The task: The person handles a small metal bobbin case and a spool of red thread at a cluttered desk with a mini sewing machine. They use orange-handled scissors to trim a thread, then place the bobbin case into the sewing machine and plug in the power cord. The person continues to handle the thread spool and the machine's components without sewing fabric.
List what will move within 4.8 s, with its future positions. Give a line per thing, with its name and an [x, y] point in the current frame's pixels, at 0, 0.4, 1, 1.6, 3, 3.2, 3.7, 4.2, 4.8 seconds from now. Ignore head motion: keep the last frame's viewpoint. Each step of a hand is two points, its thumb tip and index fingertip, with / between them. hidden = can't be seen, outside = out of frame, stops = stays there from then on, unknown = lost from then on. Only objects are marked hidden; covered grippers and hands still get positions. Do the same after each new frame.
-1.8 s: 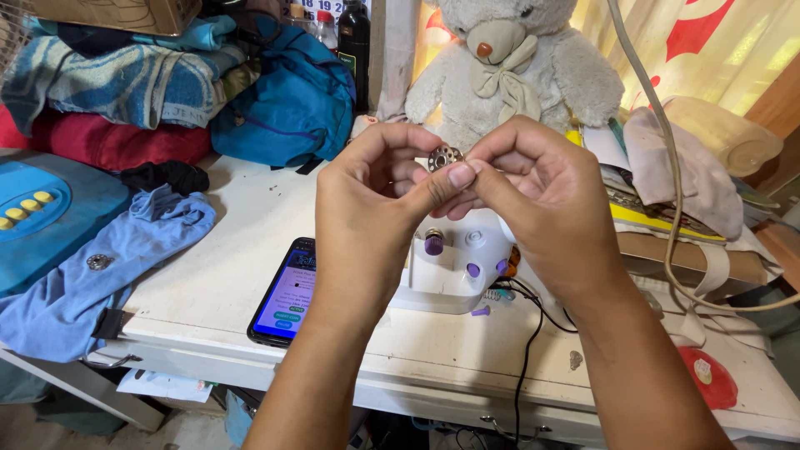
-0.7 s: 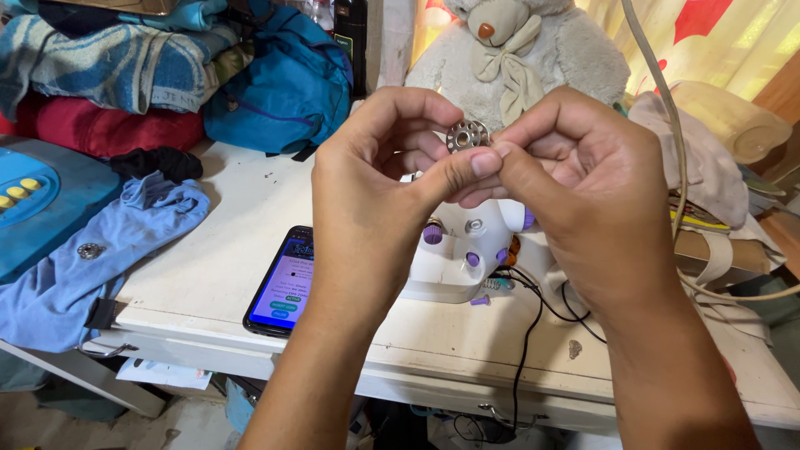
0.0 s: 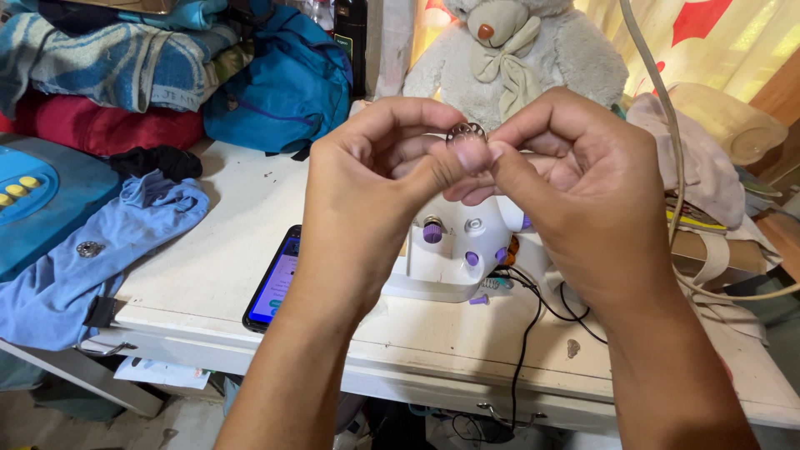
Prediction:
small metal bobbin: [465, 135] [477, 141] [460, 138] [459, 134] [453, 157] [451, 155] [449, 158] [447, 152] [455, 150]
left hand: [478, 153]/[456, 121] [462, 145]/[460, 126] [438, 144]/[439, 121] [437, 144]/[442, 113] [446, 151]/[450, 150] [440, 151]/[447, 151] [435, 145]/[445, 156] [431, 149]/[441, 151] [446, 165]/[450, 151]
right hand: [493, 154]/[491, 144] [499, 149]/[496, 142] [508, 146]/[501, 149] [504, 133]/[496, 130] [475, 169]/[475, 160] [476, 169]/[476, 162] [473, 169]/[474, 162] [464, 174]/[466, 142] [477, 148]/[474, 141]

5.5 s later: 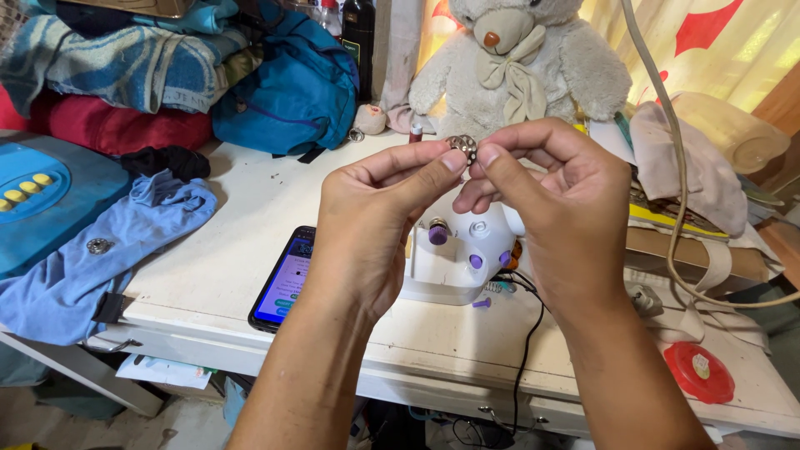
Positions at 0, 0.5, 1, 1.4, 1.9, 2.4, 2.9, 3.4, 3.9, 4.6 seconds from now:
small metal bobbin: [462, 149] [459, 150] [458, 147] [456, 147] [459, 149] [456, 152] [453, 159] [455, 160] [444, 160] [419, 157]
left hand: [452, 161]/[452, 150] [446, 165]/[438, 130] [443, 160]/[441, 134] [441, 159]/[438, 131] [443, 160]/[444, 133] [441, 154]/[443, 137] [431, 157]/[432, 140] [428, 162]/[434, 142] [419, 162]/[414, 134] [396, 164]/[374, 148]
right hand: [489, 153]/[485, 149] [491, 156]/[484, 150] [488, 158]/[485, 147] [481, 161]/[480, 145] [482, 156]/[481, 140] [473, 157]/[469, 141] [470, 165]/[465, 139] [474, 163]/[464, 145] [482, 163]/[475, 149] [433, 196]/[427, 187]

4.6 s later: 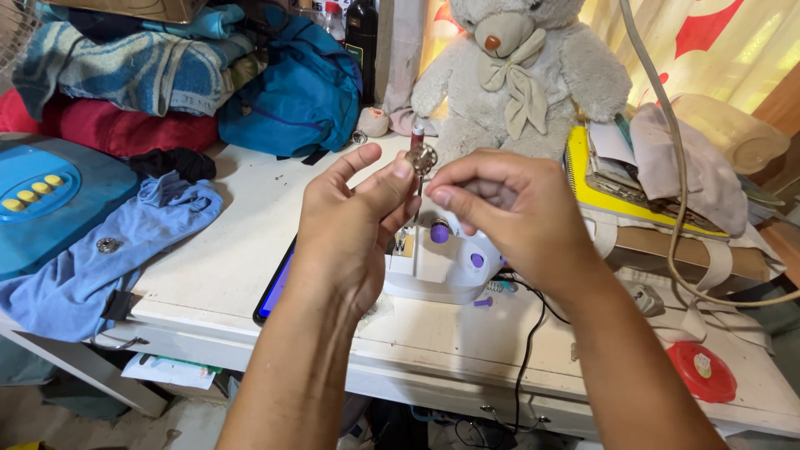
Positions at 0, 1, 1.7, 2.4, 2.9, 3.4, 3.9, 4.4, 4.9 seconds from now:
small metal bobbin: [422, 159] [422, 174] [430, 209] [419, 184] [432, 210] [419, 186] [415, 204] [431, 207] [408, 194]
left hand: [401, 166]/[378, 150] [401, 179]/[364, 157] [417, 198]/[384, 163] [402, 186]/[365, 176] [416, 201]/[382, 175] [406, 192]/[363, 183] [401, 198]/[364, 178] [412, 203]/[368, 183] [397, 193]/[356, 187]
right hand: [437, 196]/[431, 188] [428, 211]/[423, 204] [445, 191]/[444, 183] [426, 217]/[423, 208] [436, 195]/[435, 185] [431, 195]/[424, 187] [440, 203]/[437, 192] [430, 191]/[425, 182] [429, 215]/[428, 208]

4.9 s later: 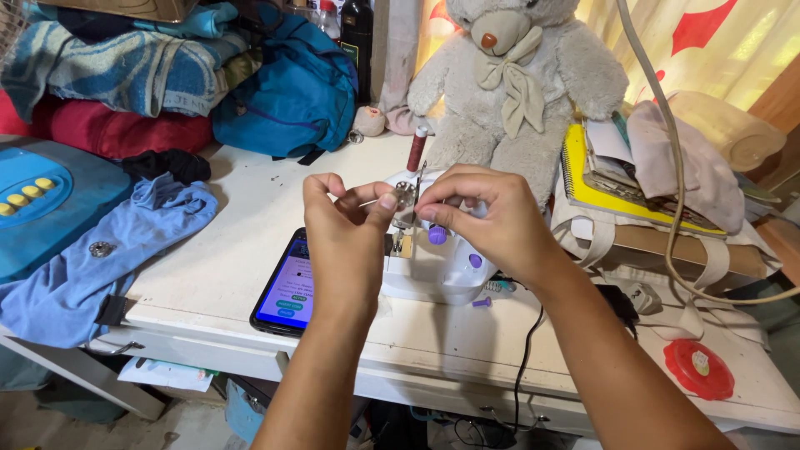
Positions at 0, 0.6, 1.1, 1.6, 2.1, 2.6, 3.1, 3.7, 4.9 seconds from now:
small metal bobbin: [404, 195] [424, 208] [403, 199] [426, 209] [409, 213] [409, 191] [420, 214] [402, 187] [464, 192]
left hand: [393, 194]/[351, 188] [407, 205]/[361, 189] [390, 198]/[350, 191] [405, 209]/[365, 193] [396, 208]/[361, 193] [396, 201]/[360, 196] [400, 211]/[365, 190] [391, 189]/[355, 185] [451, 190]/[410, 183]
right hand: [426, 216]/[425, 209] [423, 192]/[417, 187] [421, 213]/[420, 204] [423, 195]/[420, 191] [424, 206]/[426, 198] [423, 202]/[418, 195] [427, 199]/[430, 191] [421, 220]/[422, 211] [461, 218]/[460, 206]

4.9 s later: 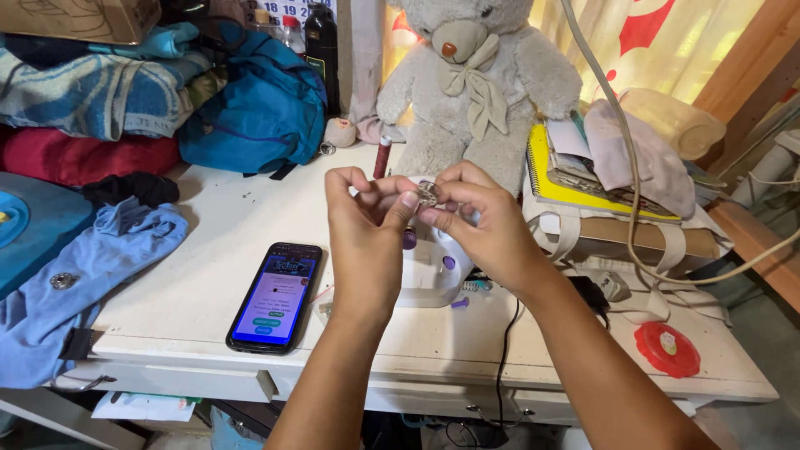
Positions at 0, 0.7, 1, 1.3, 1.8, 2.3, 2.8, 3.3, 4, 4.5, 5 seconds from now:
small metal bobbin: [426, 194] [441, 225] [444, 210] [411, 204] [419, 229] [440, 212] [464, 203] [489, 203] [505, 201] [517, 196] [520, 200]
left hand: [413, 193]/[372, 188] [416, 217]/[403, 192] [425, 210]/[388, 193] [399, 202]/[366, 195] [399, 223]/[370, 195] [424, 207]/[386, 198] [452, 212]/[424, 188] [464, 221]/[454, 190] [489, 236]/[484, 185] [490, 233]/[488, 185] [491, 223]/[498, 179]
right hand: [426, 220]/[424, 208] [449, 212]/[453, 203] [440, 212]/[436, 200] [423, 220]/[427, 212] [421, 218]/[421, 210] [454, 207]/[444, 195] [474, 210]/[465, 194] [498, 204]/[489, 194] [521, 203]/[511, 189] [521, 205]/[522, 187] [518, 212]/[527, 199]

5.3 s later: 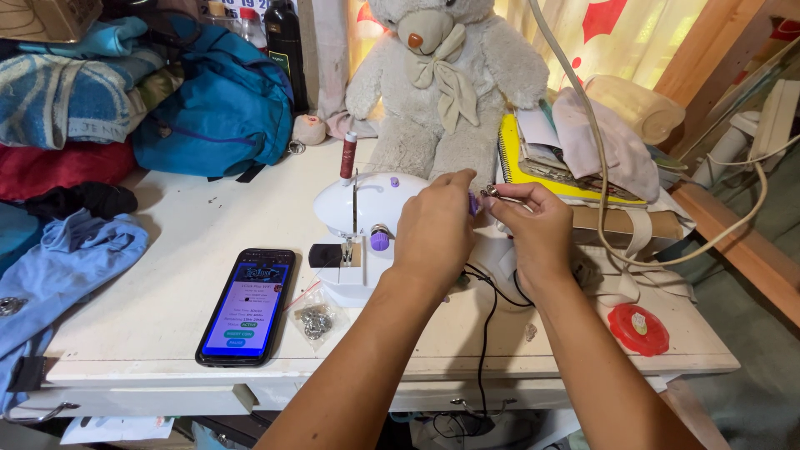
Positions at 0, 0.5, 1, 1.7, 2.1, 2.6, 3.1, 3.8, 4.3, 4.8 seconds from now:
small metal bobbin: [489, 193] [484, 201] [480, 205] [480, 205] [484, 201] [482, 202] stops
right hand: [490, 204]/[498, 189] [499, 203]/[490, 189] [491, 214]/[479, 196] [499, 207]/[489, 193] [493, 208]/[493, 195] [481, 215]/[492, 203] [483, 215]/[485, 204] stops

